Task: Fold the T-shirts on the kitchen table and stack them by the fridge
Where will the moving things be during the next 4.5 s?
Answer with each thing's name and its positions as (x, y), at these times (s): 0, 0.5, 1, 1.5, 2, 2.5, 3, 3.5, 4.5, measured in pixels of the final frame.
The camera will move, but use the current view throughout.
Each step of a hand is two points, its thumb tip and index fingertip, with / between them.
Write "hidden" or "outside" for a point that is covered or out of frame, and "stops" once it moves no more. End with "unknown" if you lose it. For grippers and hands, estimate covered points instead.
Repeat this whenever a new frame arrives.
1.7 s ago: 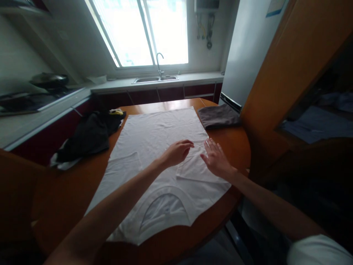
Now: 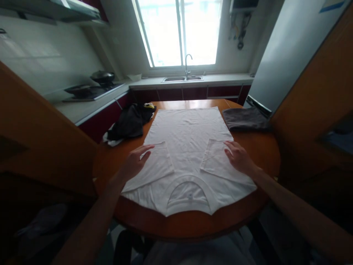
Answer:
left hand: (152, 151)/(155, 147) (150, 152)/(151, 143) (152, 150)/(151, 143) (151, 150)/(151, 140) (152, 151)/(153, 144) (150, 149)/(150, 140) (145, 146)/(146, 141) (142, 149)/(145, 147) (151, 152)/(150, 145)
right hand: (225, 150)/(222, 144) (224, 146)/(228, 137) (223, 147)/(227, 140) (225, 144)/(227, 137) (223, 147)/(226, 141) stops

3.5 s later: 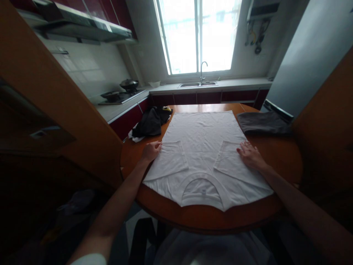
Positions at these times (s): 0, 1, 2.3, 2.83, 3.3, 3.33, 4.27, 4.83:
white T-shirt: (201, 148) (201, 148) (201, 148) (201, 148) (202, 148) (202, 149) (203, 161) (202, 148)
left hand: (161, 145)/(163, 144) (168, 148)/(167, 142) (165, 194)/(169, 190) (152, 185)/(170, 181) (149, 184)/(156, 182) (149, 184)/(156, 182) (137, 195)/(143, 199) (159, 148)/(158, 147)
right hand: (239, 149)/(240, 144) (237, 151)/(241, 144) (246, 197)/(241, 195) (263, 192)/(245, 185) (268, 192)/(261, 190) (268, 193)/(260, 191) (288, 196)/(290, 203) (245, 139)/(246, 141)

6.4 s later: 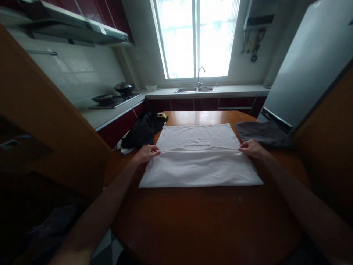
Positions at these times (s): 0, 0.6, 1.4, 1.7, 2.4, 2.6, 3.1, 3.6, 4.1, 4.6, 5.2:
left hand: (162, 152)/(160, 152) (182, 145)/(181, 146) (197, 159)/(196, 150) (197, 158)/(196, 150) (192, 155)/(189, 148) (191, 156)/(187, 148) unknown
right hand: (239, 149)/(240, 150) (215, 145)/(216, 146) (206, 157)/(211, 147) (227, 156)/(232, 149) (222, 160)/(224, 151) (221, 160)/(224, 151) (225, 158)/(228, 150) (230, 155)/(236, 148) (215, 166)/(214, 154) (214, 172)/(216, 158) (229, 159)/(231, 148)

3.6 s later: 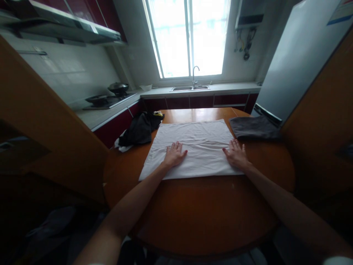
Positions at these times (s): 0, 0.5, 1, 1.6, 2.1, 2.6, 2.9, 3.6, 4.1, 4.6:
left hand: (186, 150)/(182, 144) (193, 152)/(191, 144) (203, 165)/(203, 154) (204, 164)/(203, 153) (194, 156)/(191, 147) (169, 154)/(167, 148) (170, 156)/(169, 149) (179, 166)/(180, 155) (181, 174)/(184, 158) (177, 165)/(179, 156)
right hand: (224, 148)/(229, 141) (210, 158)/(208, 148) (209, 163)/(210, 151) (222, 151)/(224, 142) (213, 151)/(215, 144) stops

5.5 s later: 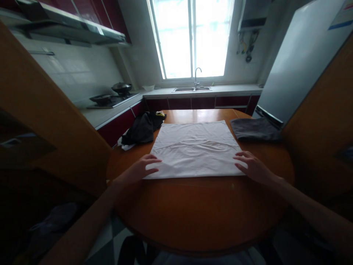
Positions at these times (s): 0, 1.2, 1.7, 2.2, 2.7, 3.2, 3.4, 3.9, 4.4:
white T-shirt: (195, 149) (197, 159) (201, 184) (199, 164) stops
left hand: (159, 169)/(162, 162) (133, 186)/(137, 184) (102, 195)/(105, 196) (153, 148)/(154, 149) (155, 145)/(156, 146) (156, 143)/(156, 142) (179, 147)/(180, 141) (197, 154)/(196, 146) (196, 153)/(195, 147)
right hand: (236, 163)/(231, 159) (264, 182)/(259, 182) unknown

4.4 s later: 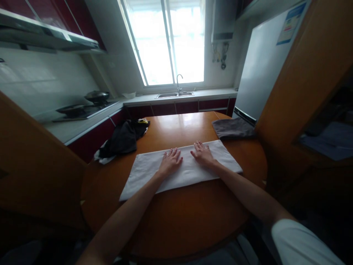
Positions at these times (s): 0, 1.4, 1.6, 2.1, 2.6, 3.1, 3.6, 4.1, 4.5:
left hand: (182, 158)/(181, 151) (165, 153)/(162, 148) (167, 154)/(163, 149) (194, 169)/(195, 158) (204, 188)/(210, 175) (202, 183)/(209, 174) (197, 167)/(201, 160) (191, 158)/(188, 145) (193, 161)/(189, 148)
right hand: (191, 152)/(194, 145) (208, 146)/(211, 141) (208, 146)/(211, 141) (218, 140)/(219, 139) unknown

